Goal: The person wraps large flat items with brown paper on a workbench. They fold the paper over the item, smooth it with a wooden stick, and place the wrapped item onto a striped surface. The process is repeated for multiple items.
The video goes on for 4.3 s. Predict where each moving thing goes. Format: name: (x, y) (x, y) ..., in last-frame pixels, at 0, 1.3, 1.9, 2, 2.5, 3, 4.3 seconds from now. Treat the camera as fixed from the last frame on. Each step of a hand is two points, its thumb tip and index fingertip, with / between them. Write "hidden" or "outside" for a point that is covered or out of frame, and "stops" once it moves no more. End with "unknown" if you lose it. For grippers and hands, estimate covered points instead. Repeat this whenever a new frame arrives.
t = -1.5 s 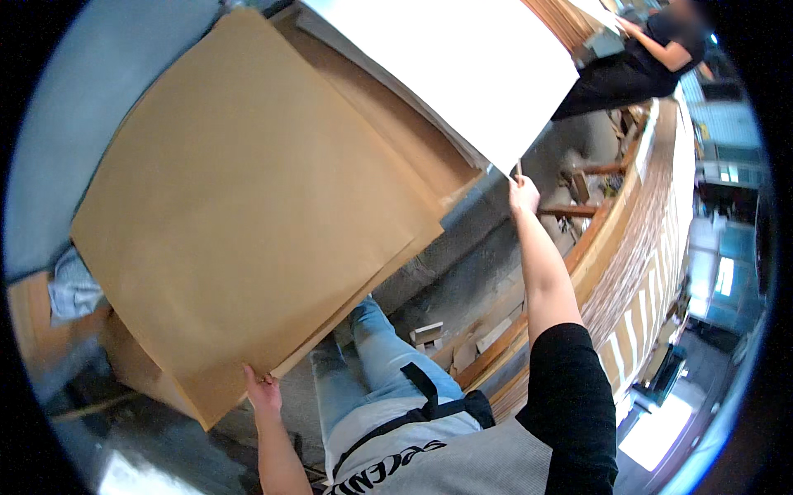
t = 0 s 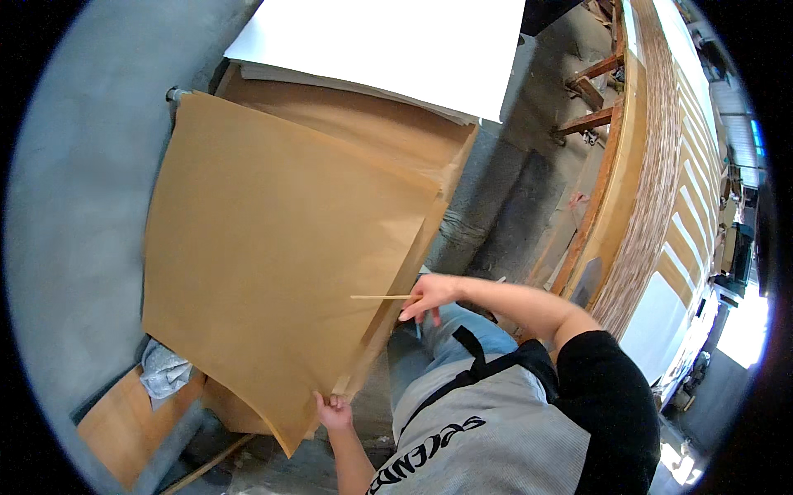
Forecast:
thin wooden stick: (382, 297) hidden (519, 489) (517, 463) (503, 429) (500, 431) (490, 427)
bunch of brown paper sheets: (287, 254) hidden (639, 426) (624, 415) (616, 375) (620, 362) (616, 355)

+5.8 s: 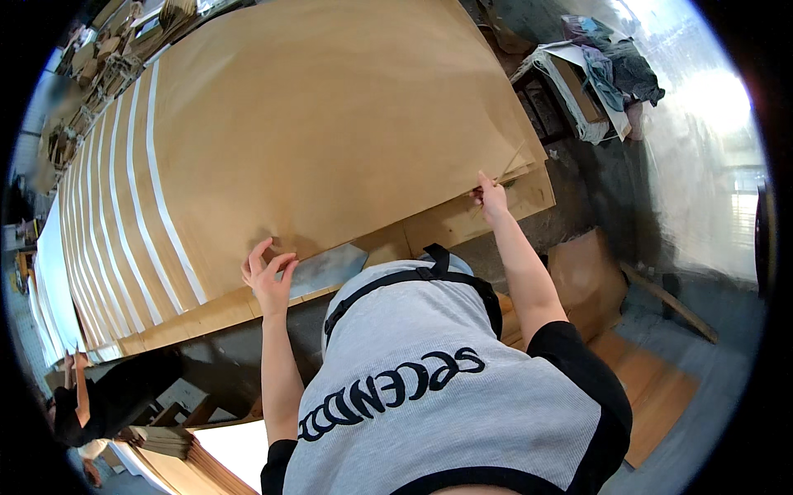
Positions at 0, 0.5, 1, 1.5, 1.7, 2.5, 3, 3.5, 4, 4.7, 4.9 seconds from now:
thin wooden stick: (501, 176) (471, 192) (459, 176) (459, 175) (467, 169) (456, 178) (355, 264) (326, 178) (311, 289) (463, 386) (482, 385)
bunch of brown paper sheets: (328, 130) (331, 120) (330, 120) (297, 127) (300, 123) (303, 104) (293, 124) (293, 124) (293, 124) hidden hidden
flat gray metal plate: (320, 272) (320, 272) (320, 272) (320, 272) (320, 272) (313, 276) (342, 302) (280, 241) (297, 292) hidden hidden
left hand: (294, 265)/(290, 260) (289, 266)/(286, 260) (267, 272)/(258, 265) (249, 275)/(243, 274) (263, 281)/(255, 282) (313, 288)/(295, 257) (327, 312)/(322, 306) (336, 383)/(326, 382) (463, 343)/(457, 342) (539, 330)/(538, 330) (540, 326)/(542, 327)
right hand: (480, 172)/(476, 181) (460, 187)/(455, 198) (456, 187)/(450, 197) (458, 181)/(456, 189) (464, 181)/(460, 191) (450, 190)/(445, 196) (382, 269)/(367, 248) (347, 208)/(342, 206) (334, 281)/(325, 280) (469, 382)/(461, 376) (482, 386)/(475, 385)

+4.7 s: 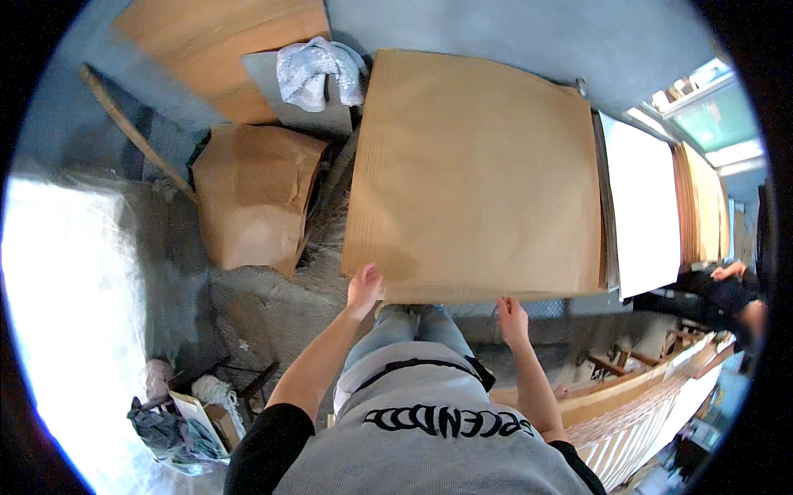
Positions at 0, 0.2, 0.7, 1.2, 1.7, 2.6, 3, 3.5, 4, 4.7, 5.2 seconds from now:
thin wooden stick: (508, 295) (484, 266) (409, 176) (413, 155) (382, 154) (390, 169) (407, 176) (421, 178) (415, 187) (456, 207) (523, 245)
bunch of brown paper sheets: (477, 173) (477, 173) (477, 173) (491, 166) (497, 170) (490, 184) (497, 186) (491, 185) (487, 185) (485, 194) (484, 209)
left hand: (381, 278)/(377, 269) (376, 281)/(370, 270) (364, 320)/(364, 317) (319, 345)/(321, 346) (321, 341)/(323, 342) (309, 329)/(313, 332) (304, 335)/(306, 337) (300, 336)/(302, 339) (369, 264)/(371, 258) (378, 233)/(379, 229) (411, 281)/(415, 277)
right hand: (503, 302)/(501, 302) (488, 272)/(490, 269) (431, 185)/(423, 180) (431, 163)/(429, 162) (401, 160)/(401, 162) (420, 180)/(412, 179) (432, 187)/(424, 183) (445, 192)/(430, 185) (447, 205)/(434, 196) (482, 231)/(472, 218) (523, 273)/(520, 272)

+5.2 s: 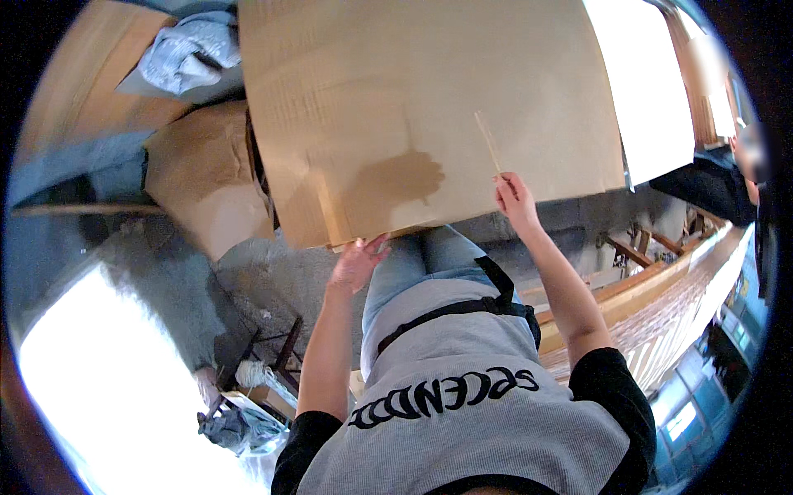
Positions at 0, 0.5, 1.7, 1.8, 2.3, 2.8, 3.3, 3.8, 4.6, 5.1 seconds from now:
thin wooden stick: (491, 148) (504, 203) (567, 161) (567, 167) (570, 162) (571, 152) (556, 172) (546, 201) (631, 192) (635, 186)
bunch of brown paper sheets: (440, 105) (454, 101) (451, 70) (450, 75) (428, 92) (423, 65) (427, 66) (432, 72) (450, 91) (443, 85)
left hand: (360, 237)/(368, 225) (421, 195)/(425, 200) (386, 202)/(392, 204) (390, 201)/(395, 206) (402, 190)/(408, 194) (399, 191)/(403, 194) (397, 207)/(395, 206) (393, 214)/(395, 217) (371, 218)/(371, 223) (368, 225)/(370, 228)
right hand: (498, 185)/(495, 184) (485, 231)/(480, 233) (556, 166)/(556, 175) (556, 167)/(557, 177) (562, 155)/(558, 160) (557, 147)/(555, 157) (540, 164)/(538, 180) (542, 184)/(542, 193) (623, 191)/(623, 192) (630, 186)/(630, 189)

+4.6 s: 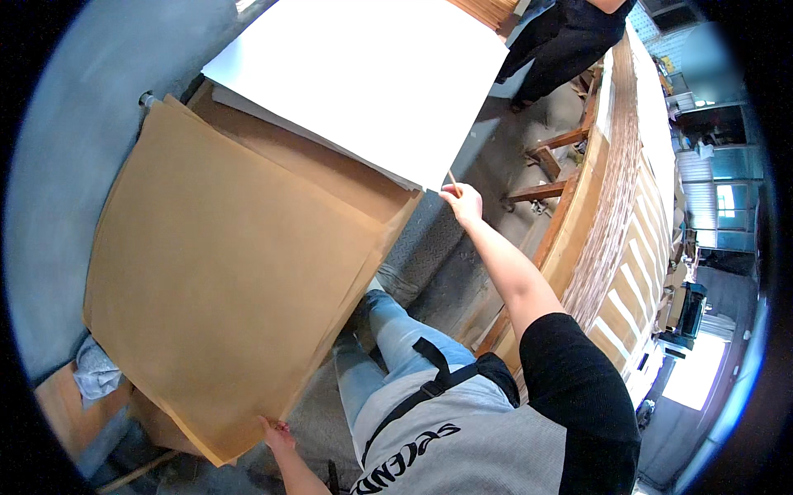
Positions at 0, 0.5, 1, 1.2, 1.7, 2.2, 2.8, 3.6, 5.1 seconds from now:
thin wooden stick: (454, 183) (454, 171) (444, 128) (440, 130) (440, 125) (180, 353) (267, 301) (377, 237) hidden
bunch of brown paper sheets: (235, 272) (229, 272) (224, 272) (224, 278) (207, 280) (179, 319) (206, 314) (230, 307) (236, 325)
large white paper sheet: (365, 80) (364, 81) (354, 69) (350, 70) (340, 66) (259, 217) (174, 319) (212, 302) (230, 314)
left hand: (258, 416)/(266, 414) (261, 421)/(268, 418) (267, 412)/(275, 408) (267, 411)/(275, 407) (270, 408)/(277, 403) (284, 398)/(293, 388) (289, 399)/(292, 392) (291, 410)/(299, 408) (279, 425)/(285, 422)
right hand: (443, 193)/(447, 192) (447, 179)/(453, 179) (445, 161)/(446, 150) (443, 154)/(446, 149) (445, 125)/(444, 129) (213, 360)/(213, 356) (258, 433)/(256, 423) (360, 227)/(363, 233) (398, 215)/(396, 220)

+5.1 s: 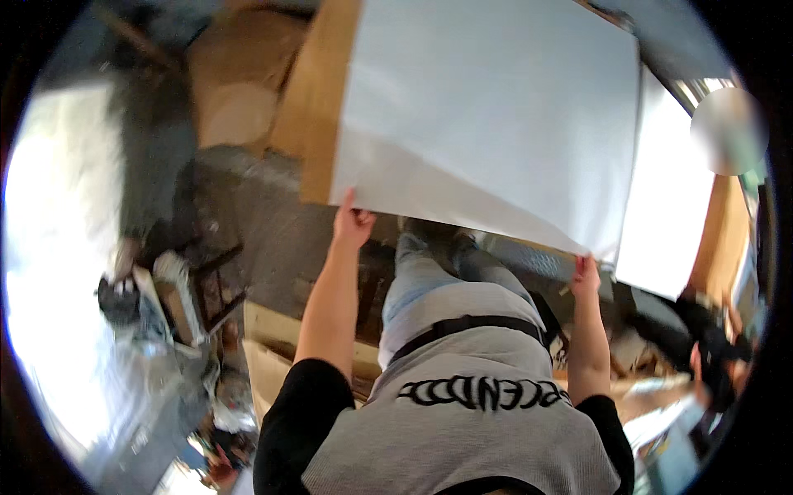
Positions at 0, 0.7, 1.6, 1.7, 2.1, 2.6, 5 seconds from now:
thin wooden stick: hidden (571, 278) (546, 253) (547, 251) (586, 247) (561, 490) hidden
bunch of brown paper sheets: (471, 124) (485, 125) (501, 121) (502, 121) (607, 155) (668, 456) outside
large white paper sheet: (489, 118) (497, 121) (508, 125) (508, 127) (608, 162) (674, 462) hidden
left hand: (351, 192)/(357, 197) (346, 197)/(353, 206) (321, 206)/(329, 216) (320, 206)/(328, 216) outside unknown
right hand: (592, 255)/(586, 253) (571, 262)/(567, 264) (542, 251)/(530, 261) (541, 251)/(529, 261) (575, 260)/(561, 262) outside/(586, 486) outside

